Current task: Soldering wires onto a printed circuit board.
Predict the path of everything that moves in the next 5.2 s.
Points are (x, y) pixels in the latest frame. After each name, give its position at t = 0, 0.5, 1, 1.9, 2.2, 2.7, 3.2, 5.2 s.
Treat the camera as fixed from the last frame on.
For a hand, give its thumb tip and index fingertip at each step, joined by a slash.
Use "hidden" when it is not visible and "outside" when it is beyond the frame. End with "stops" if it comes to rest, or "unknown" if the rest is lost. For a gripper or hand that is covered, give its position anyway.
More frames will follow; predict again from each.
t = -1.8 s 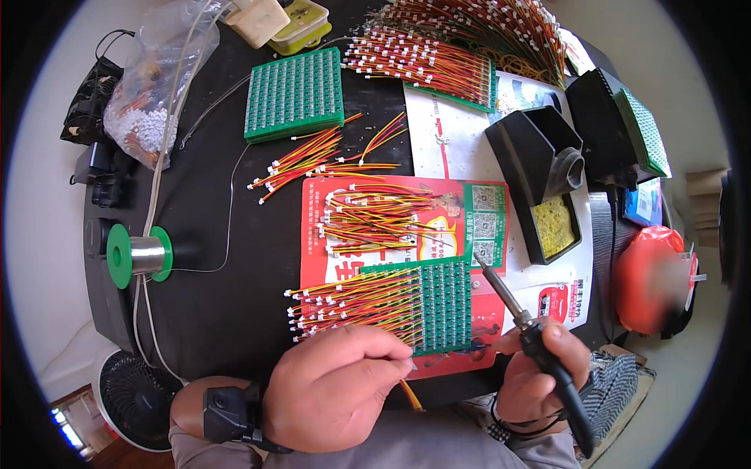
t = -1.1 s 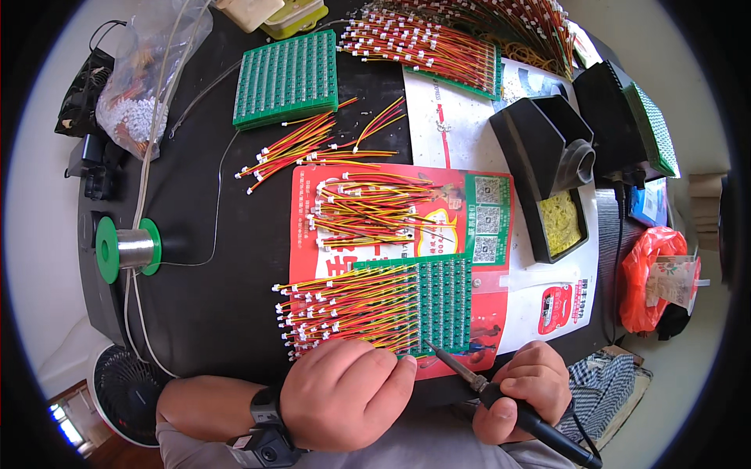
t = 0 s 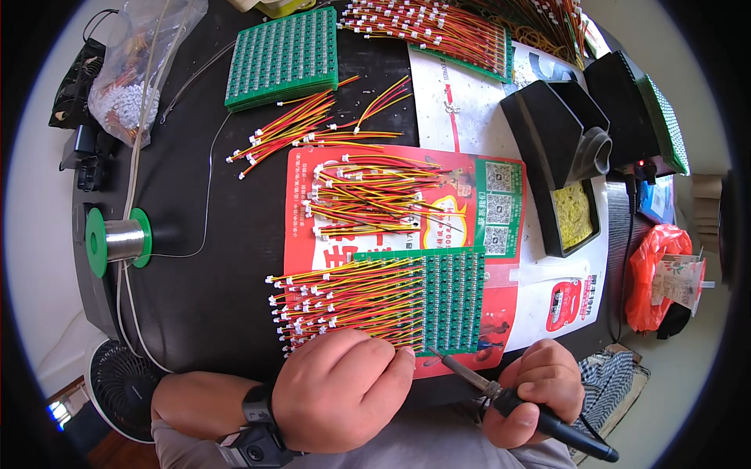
black soldering iron: (512, 405) (510, 404) (506, 406) (506, 407) (505, 406) (525, 401) (565, 376) (512, 347)
green circuit board with attached wires: (422, 303) (422, 303) (422, 303) (422, 303) (422, 303) (422, 303) (417, 310) (414, 321)
left hand: (393, 363)/(403, 357) (392, 368)/(404, 362) (389, 368)/(403, 359) (389, 367)/(403, 358) (389, 366)/(402, 359) (394, 367)/(402, 360) (386, 368)/(389, 296) (315, 261)/(336, 230)
right hand: (509, 410)/(521, 391) (507, 406)/(520, 386) (497, 406)/(511, 391) (502, 407)/(514, 390) (499, 406)/(510, 390) (532, 418)/(540, 384) (575, 399)/(586, 353) (466, 362)/(478, 353)

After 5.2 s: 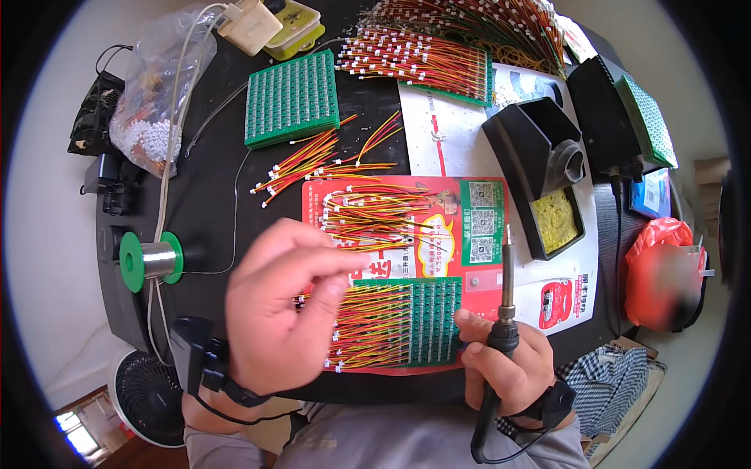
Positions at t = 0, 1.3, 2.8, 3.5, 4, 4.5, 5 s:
black soldering iron: (502, 342) (536, 354) (503, 352) stops
red and yellow connector wire: hidden (391, 309) (400, 298) stops
left hand: (328, 272)/(344, 247) (379, 294)/(384, 283) (394, 324)/(403, 301) (386, 326)/(404, 304) (398, 320)/(403, 307) stops
right hand: (463, 357)/(469, 347) (522, 352)/(540, 327) (466, 354)/(499, 329) (471, 360)/(500, 333) (484, 360)/(510, 334) (477, 358)/(506, 332) (464, 359)/(500, 329)

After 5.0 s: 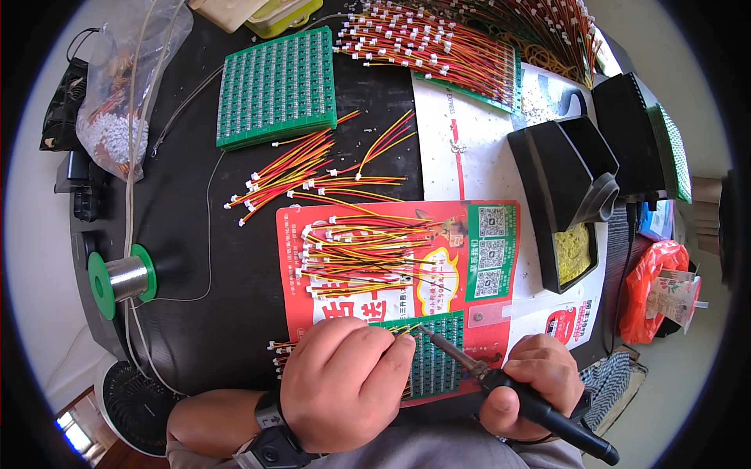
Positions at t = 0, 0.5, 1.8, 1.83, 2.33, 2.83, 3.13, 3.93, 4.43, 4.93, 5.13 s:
black soldering iron: (509, 389) (515, 389) (509, 391) (509, 390) (510, 392) (520, 395) (540, 389) (542, 397) (544, 384) (532, 391) (520, 392)
red and yellow connector wire: hidden hidden hidden hidden hidden hidden (362, 285) (379, 333) (401, 364) (402, 382) (407, 371)
left hand: (397, 353)/(401, 342) (398, 354)/(403, 341) (385, 350)/(404, 336) (384, 350)/(405, 336) (384, 351)/(404, 337) (386, 349)/(406, 338) (305, 297)/(308, 288) (317, 332)/(318, 343) (385, 376)/(372, 381) (388, 374)/(393, 370) (399, 371)/(406, 366)
right hand: (467, 394)/(507, 366) (483, 399)/(515, 370) (480, 395)/(509, 371) (480, 395)/(509, 370) (473, 400)/(505, 373) (504, 416)/(529, 373) (514, 394)/(544, 367) (524, 400)/(548, 374) (529, 406)/(555, 358) (478, 412)/(536, 366) (478, 404)/(528, 368)

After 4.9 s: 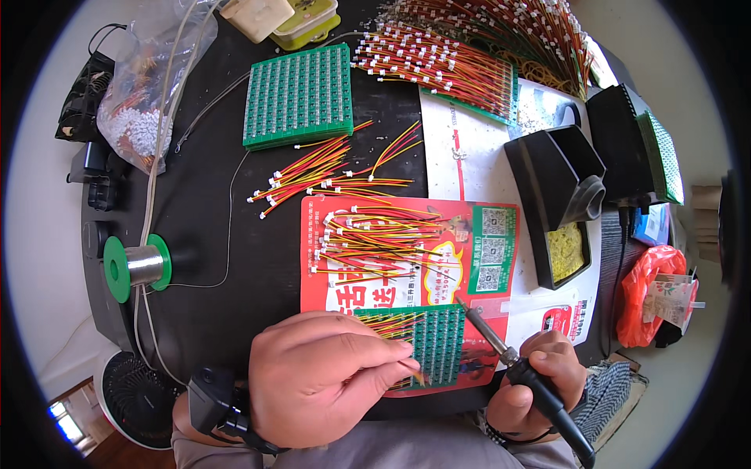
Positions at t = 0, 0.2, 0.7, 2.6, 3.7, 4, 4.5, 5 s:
black soldering iron: (528, 380) (517, 380) (519, 385) (507, 382) stops
red and yellow connector wire: (405, 367) (410, 355) (423, 352) hidden (401, 331) stops
left hand: (392, 360)/(397, 354) (403, 357)/(410, 348) (412, 352)/(419, 344) unknown
right hand: (477, 400)/(532, 355) (477, 393)/(524, 357) (481, 396)/(517, 364) (481, 391)/(512, 363) stops

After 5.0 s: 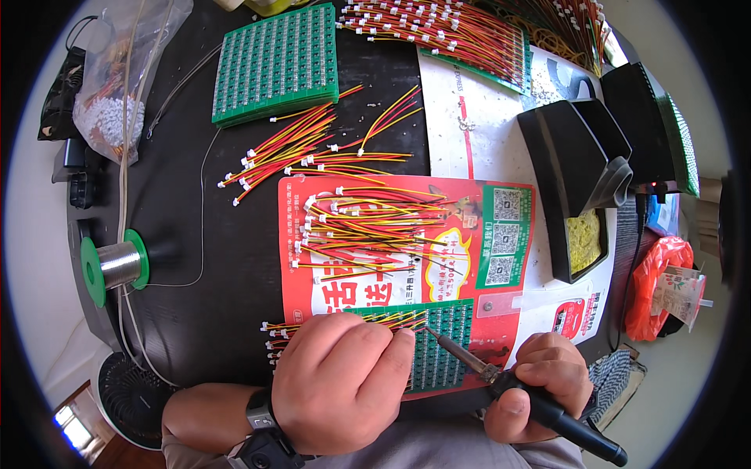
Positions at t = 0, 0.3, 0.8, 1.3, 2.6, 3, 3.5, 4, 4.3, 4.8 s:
black soldering iron: (516, 390) (517, 390) (530, 395) (532, 391) (529, 391) (525, 391) (513, 394) (519, 399) (516, 397) (512, 395)
red and yellow connector wire: hidden hidden hidden (353, 270) (420, 367) (408, 342) (403, 330) (402, 330) (405, 336) (404, 336)
left hand: (383, 350)/(402, 334) (383, 350)/(402, 335) (352, 335)/(368, 321) (286, 284)/(287, 275) (395, 360)/(408, 354) (398, 358)/(415, 351) (384, 358)/(406, 337) (389, 357)/(404, 339) (387, 357)/(407, 342) (387, 358)/(406, 346)
right hand: (491, 399)/(523, 372) (491, 401)/(525, 371) (526, 410)/(547, 373) (506, 394)/(540, 369) (500, 386)/(535, 364) (494, 386)/(530, 367) (486, 400)/(516, 375) (491, 409)/(524, 379) (493, 409)/(527, 378) (486, 406)/(520, 377)

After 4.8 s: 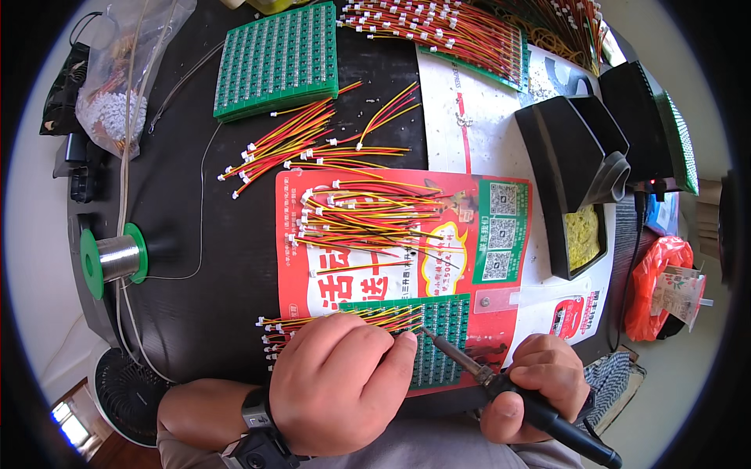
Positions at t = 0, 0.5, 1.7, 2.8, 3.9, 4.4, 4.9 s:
black soldering iron: (510, 392) (517, 394) (513, 394) (513, 400) (529, 391) stops
red and yellow connector wire: hidden hidden hidden hidden (358, 246) (387, 375) (409, 365)
right hand: (484, 403)/(518, 374) (494, 404)/(525, 375) (489, 407)/(522, 375) (493, 415)/(524, 377) (502, 393)/(537, 369) (500, 389)/(535, 368) (496, 396)/(531, 373)

